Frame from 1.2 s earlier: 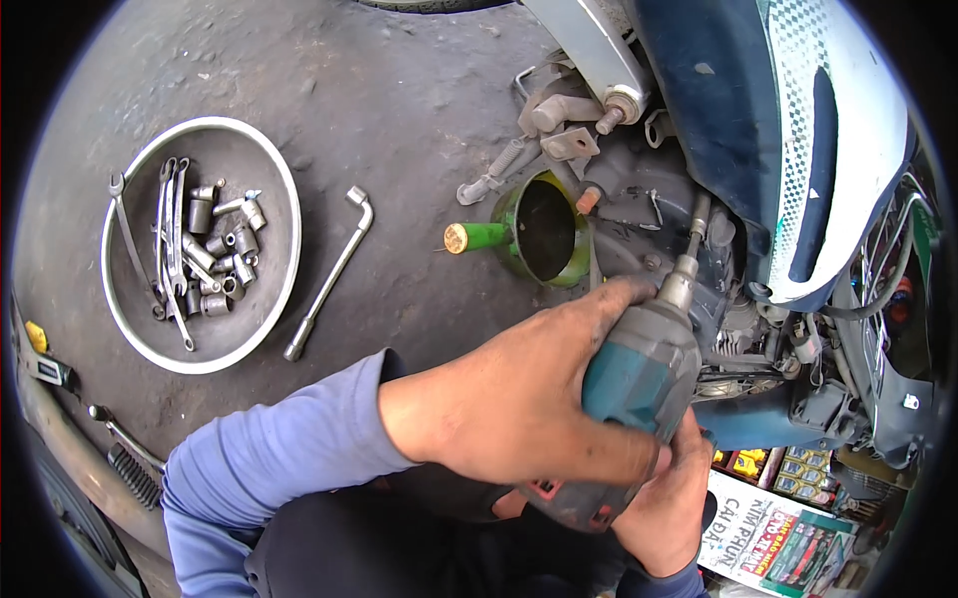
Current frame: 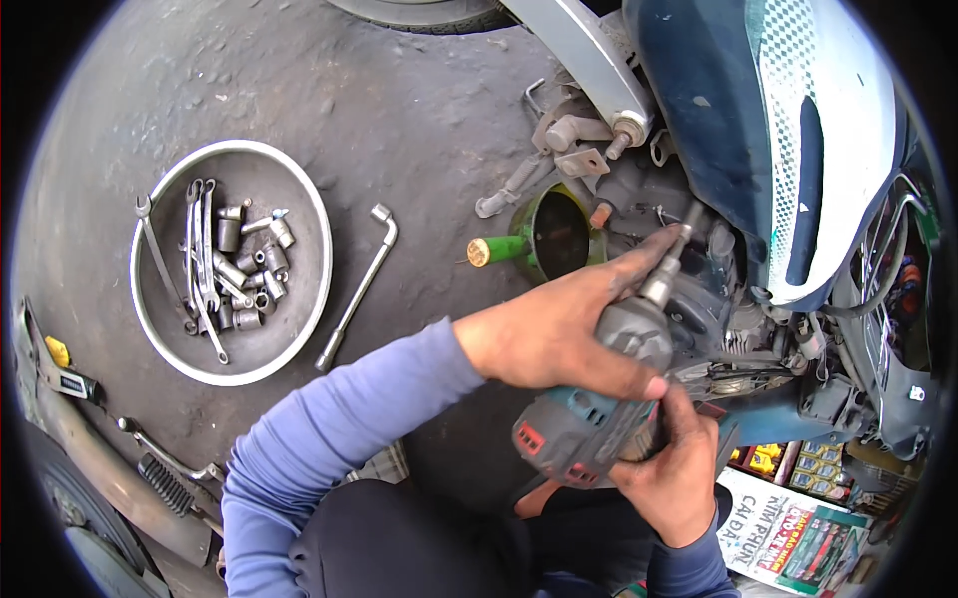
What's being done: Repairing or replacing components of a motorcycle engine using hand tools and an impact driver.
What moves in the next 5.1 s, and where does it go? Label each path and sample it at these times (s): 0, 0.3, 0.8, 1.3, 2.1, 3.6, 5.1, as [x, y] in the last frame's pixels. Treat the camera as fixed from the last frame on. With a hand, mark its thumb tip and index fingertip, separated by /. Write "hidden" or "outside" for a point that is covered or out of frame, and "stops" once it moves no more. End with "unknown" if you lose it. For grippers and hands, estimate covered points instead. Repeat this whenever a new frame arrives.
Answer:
teal cordless impact driver with socket extension: [602, 389] [550, 323] [561, 326] [513, 372] [545, 350] [547, 344] [568, 363]
left hand: [657, 395]/[665, 235] [586, 298]/[609, 216] [591, 294]/[616, 204] [530, 363]/[582, 229] [566, 325]/[574, 225] [598, 263]/[596, 224] [611, 267]/[616, 278]
right hand: [602, 443]/[642, 377] [567, 406]/[616, 341] [583, 403]/[620, 359] [553, 438]/[592, 337] [522, 384]/[557, 334] [528, 374]/[560, 331] [548, 386]/[576, 351]

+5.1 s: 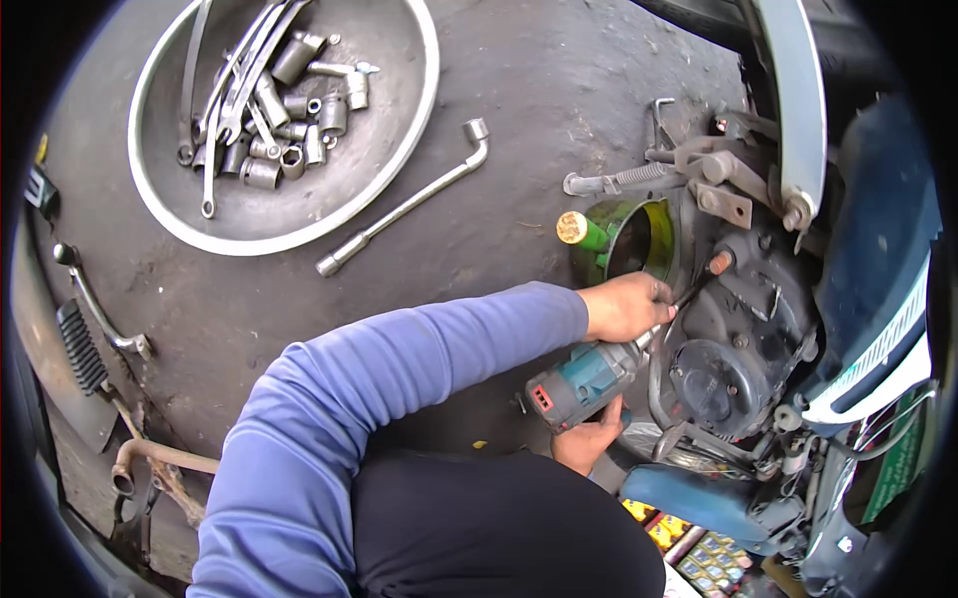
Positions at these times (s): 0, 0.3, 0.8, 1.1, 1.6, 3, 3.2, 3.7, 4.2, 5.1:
teal cordless impact driver with socket extension: [588, 380] [597, 390] [599, 414] [611, 403] [613, 388] [528, 438] [555, 433] [579, 468] [591, 472] [551, 423]
left hand: [677, 308]/[671, 320] [679, 307]/[669, 313] [677, 331]/[667, 334] [684, 318]/[674, 323] [670, 361]/[659, 313] [597, 379]/[590, 366] [632, 390]/[625, 361] [653, 421]/[646, 377] [669, 420]/[651, 370] [623, 346]/[613, 335]
right hand: [555, 394]/[596, 371] [561, 401]/[610, 380] [566, 423]/[605, 401] [565, 416]/[621, 392] [569, 403]/[615, 384] [514, 452]/[538, 419] [529, 436]/[557, 409] [533, 458]/[562, 433] [535, 462]/[565, 439] [542, 422]/[561, 398]

